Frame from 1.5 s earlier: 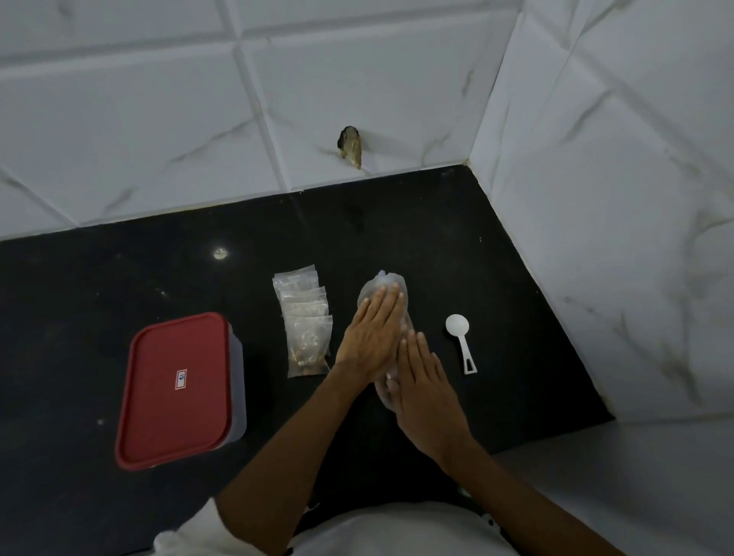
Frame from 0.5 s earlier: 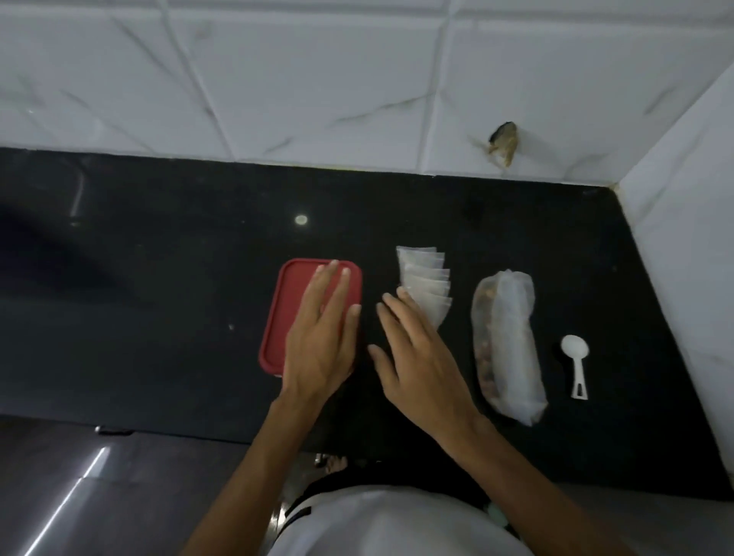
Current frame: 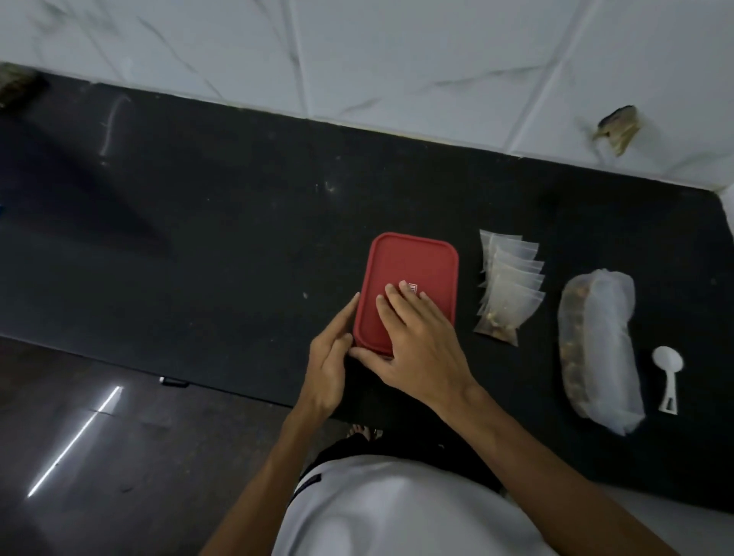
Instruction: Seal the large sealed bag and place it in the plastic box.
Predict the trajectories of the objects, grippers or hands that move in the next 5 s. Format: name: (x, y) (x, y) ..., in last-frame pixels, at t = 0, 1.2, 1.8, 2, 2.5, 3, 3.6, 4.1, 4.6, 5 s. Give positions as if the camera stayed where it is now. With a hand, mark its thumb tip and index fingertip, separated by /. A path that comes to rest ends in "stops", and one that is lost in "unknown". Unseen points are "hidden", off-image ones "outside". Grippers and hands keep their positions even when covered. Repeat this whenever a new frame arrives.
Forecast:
red plastic lid: (408, 287) (414, 254) (424, 216) (371, 253) (299, 276) (305, 289) (306, 291) (293, 291) stops
left hand: (350, 334)/(356, 300) (392, 342)/(364, 281) (334, 257)/(344, 245) (314, 262)/(316, 246) (248, 270)/(248, 254) (256, 283)/(261, 270) (258, 288)/(266, 274) (349, 256)/(362, 239) (586, 361)/(584, 344) (598, 354)/(575, 326)
right hand: (357, 345)/(387, 299) (387, 280)/(394, 282) (495, 195)/(468, 239) (427, 266)/(415, 248) (310, 290)/(321, 252) (305, 305)/(343, 271) (306, 308)/(333, 285) (358, 270)/(372, 229) (618, 346)/(624, 330) (630, 345)/(609, 354)

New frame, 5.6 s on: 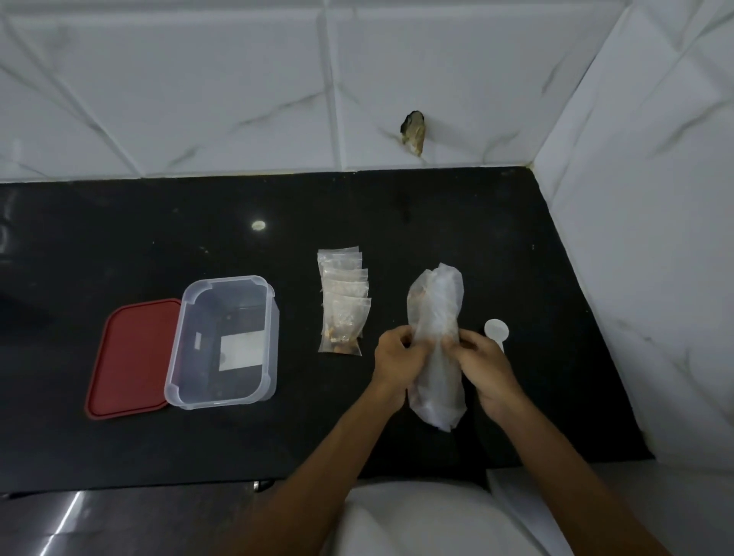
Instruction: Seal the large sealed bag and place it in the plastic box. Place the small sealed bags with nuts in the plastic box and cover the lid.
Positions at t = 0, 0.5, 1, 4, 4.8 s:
large translucent bag of nuts: (436, 345) (409, 322) (220, 311) (225, 330) (215, 362)
left hand: (431, 341)/(434, 341) (399, 308)/(386, 291) (209, 296)/(200, 282) (240, 366)/(241, 311) (315, 333)/(314, 297)
right hand: (441, 339)/(441, 334) (415, 315)/(418, 300) (219, 301)/(236, 283) (229, 349)/(249, 330) (324, 336)/(324, 311)

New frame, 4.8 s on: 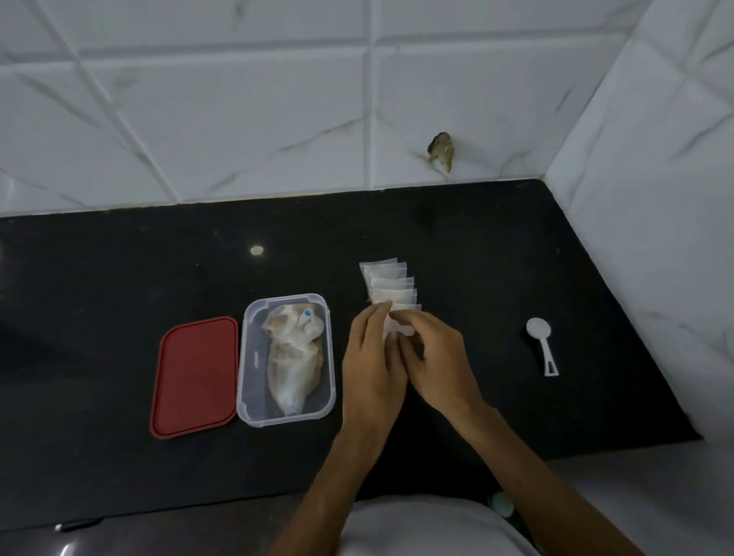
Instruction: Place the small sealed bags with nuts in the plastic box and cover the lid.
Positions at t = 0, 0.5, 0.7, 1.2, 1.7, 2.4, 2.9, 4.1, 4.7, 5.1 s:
bunch of small zip bags of nuts: (397, 320) (396, 324) (396, 324) (404, 314) (346, 305) (289, 348) (285, 339) (278, 336) stops
bunch of small zip bags of nuts: (389, 275) (389, 275) (389, 275) (389, 275) (389, 275) (389, 275) (389, 275) (389, 275) (394, 296) (392, 296)
left hand: (388, 335)/(385, 302) (382, 329)/(375, 305) (379, 326)/(374, 306) (389, 309)/(386, 300) (319, 295)/(322, 294) (259, 343)/(256, 328) (281, 365)/(283, 342) (335, 337)/(321, 300) (378, 292)/(368, 275) (375, 290)/(369, 274)
right hand: (396, 338)/(392, 315) (410, 323)/(416, 302) (410, 316)/(412, 307) (422, 300)/(418, 297) (354, 304)/(351, 300) (292, 342)/(307, 332) (296, 358)/(300, 333) (350, 343)/(340, 324) (408, 291)/(421, 265) (405, 289)/(402, 282)

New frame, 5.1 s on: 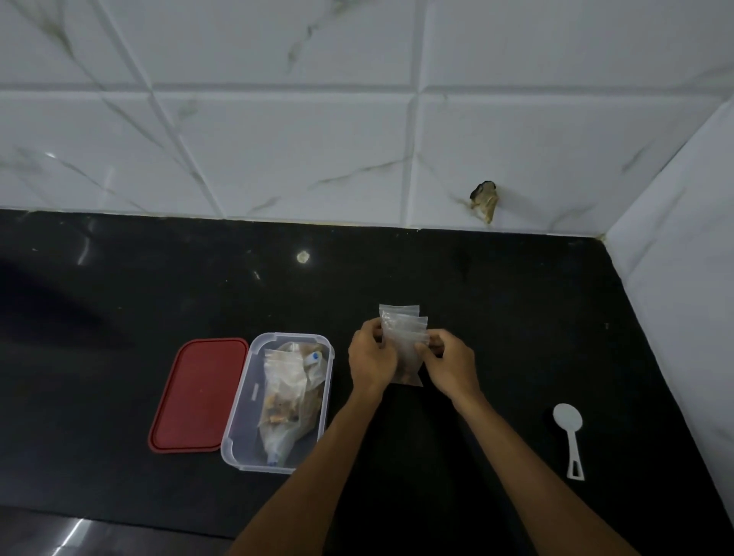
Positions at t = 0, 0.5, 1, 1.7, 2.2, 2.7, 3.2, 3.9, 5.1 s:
bunch of small zip bags of nuts: (405, 349) (408, 350) (350, 376) (290, 417) (288, 398) (295, 396) (278, 406) stops
small zip bag of nuts: (399, 311) (399, 311) (399, 311) (399, 311) (399, 311) (399, 311) (399, 311) (399, 323) (319, 371)
left hand: (387, 339)/(385, 320) (388, 340)/(394, 340) (326, 356)/(334, 351) (275, 390)/(270, 376) (284, 454)/(289, 432) (275, 428)/(284, 412) (318, 409)/(324, 379) (403, 341)/(391, 335) (303, 369)/(308, 356)
right hand: (419, 343)/(418, 336) (425, 333)/(419, 341) (366, 364)/(360, 363) (298, 407)/(302, 375) (293, 427)/(300, 411) (294, 445)/(313, 436) (335, 410)/(330, 388) (412, 336)/(423, 323) (336, 369)/(332, 375)

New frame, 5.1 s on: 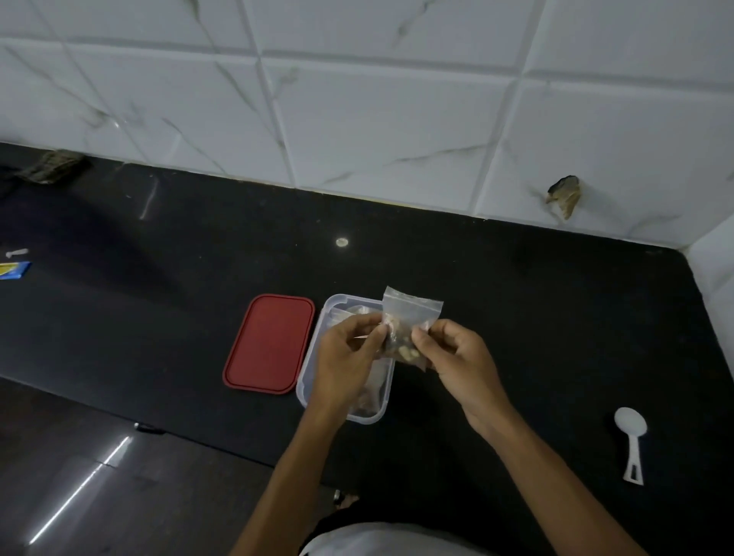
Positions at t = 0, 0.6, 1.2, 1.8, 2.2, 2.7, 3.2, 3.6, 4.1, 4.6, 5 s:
red plastic lid: (270, 343) (270, 343) (270, 343) (270, 343) (270, 343) (269, 334) (271, 323) (306, 303) (357, 353) stops
small zip bag of nuts: (407, 328) (326, 371) (317, 366) (279, 371) (279, 371) (279, 371) (279, 371) (279, 371) hidden hidden hidden
left hand: (381, 328)/(386, 317) (323, 367)/(320, 346) (323, 388)/(333, 379) (309, 359)/(322, 344) (236, 346)/(239, 332) (230, 348)/(231, 338) (253, 334)/(245, 316) (317, 338)/(314, 309) (314, 328)/(308, 309) (317, 325)/(316, 311) (327, 314)/(332, 282)
right hand: (416, 331)/(410, 336) (343, 366)/(355, 354) (351, 387)/(348, 374) (322, 348)/(325, 339) (252, 344)/(269, 324) (241, 368)/(258, 356) (232, 317)/(262, 320) (327, 293)/(322, 292) (390, 337)/(394, 323) (389, 339)/(406, 326) (391, 340)/(411, 312)

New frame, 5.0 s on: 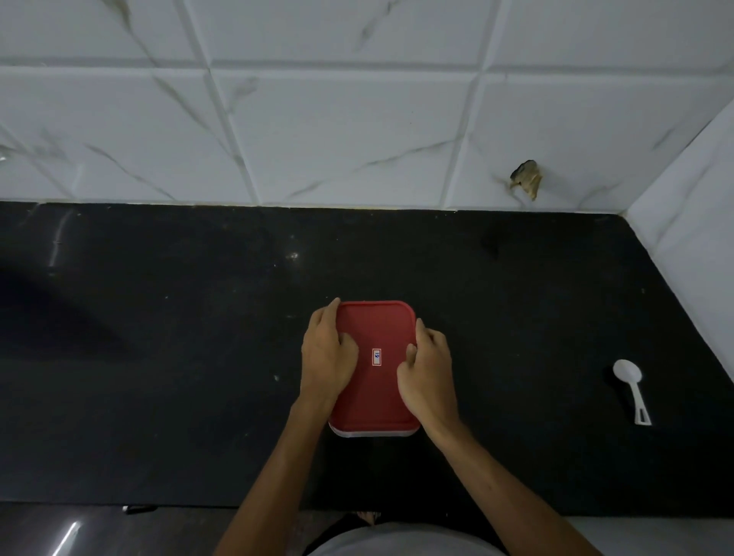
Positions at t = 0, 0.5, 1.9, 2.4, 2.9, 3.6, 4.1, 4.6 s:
white plastic measuring spoon: (633, 386) (633, 386) (633, 386) (633, 386) (633, 386) (641, 378) (631, 387) (591, 364)
left hand: (339, 331)/(334, 297) (328, 314)/(341, 308) (368, 362)/(343, 327) (368, 329)/(350, 296) (357, 360)/(335, 324) (598, 382)/(600, 367) (626, 395)/(626, 385) (583, 388)/(614, 370)
right hand: (412, 344)/(423, 312) (398, 336)/(407, 294) (397, 356)/(424, 324) (379, 332)/(396, 299) (371, 364)/(390, 326) (652, 391)/(641, 376) (643, 397)/(639, 390) (595, 378)/(588, 370)

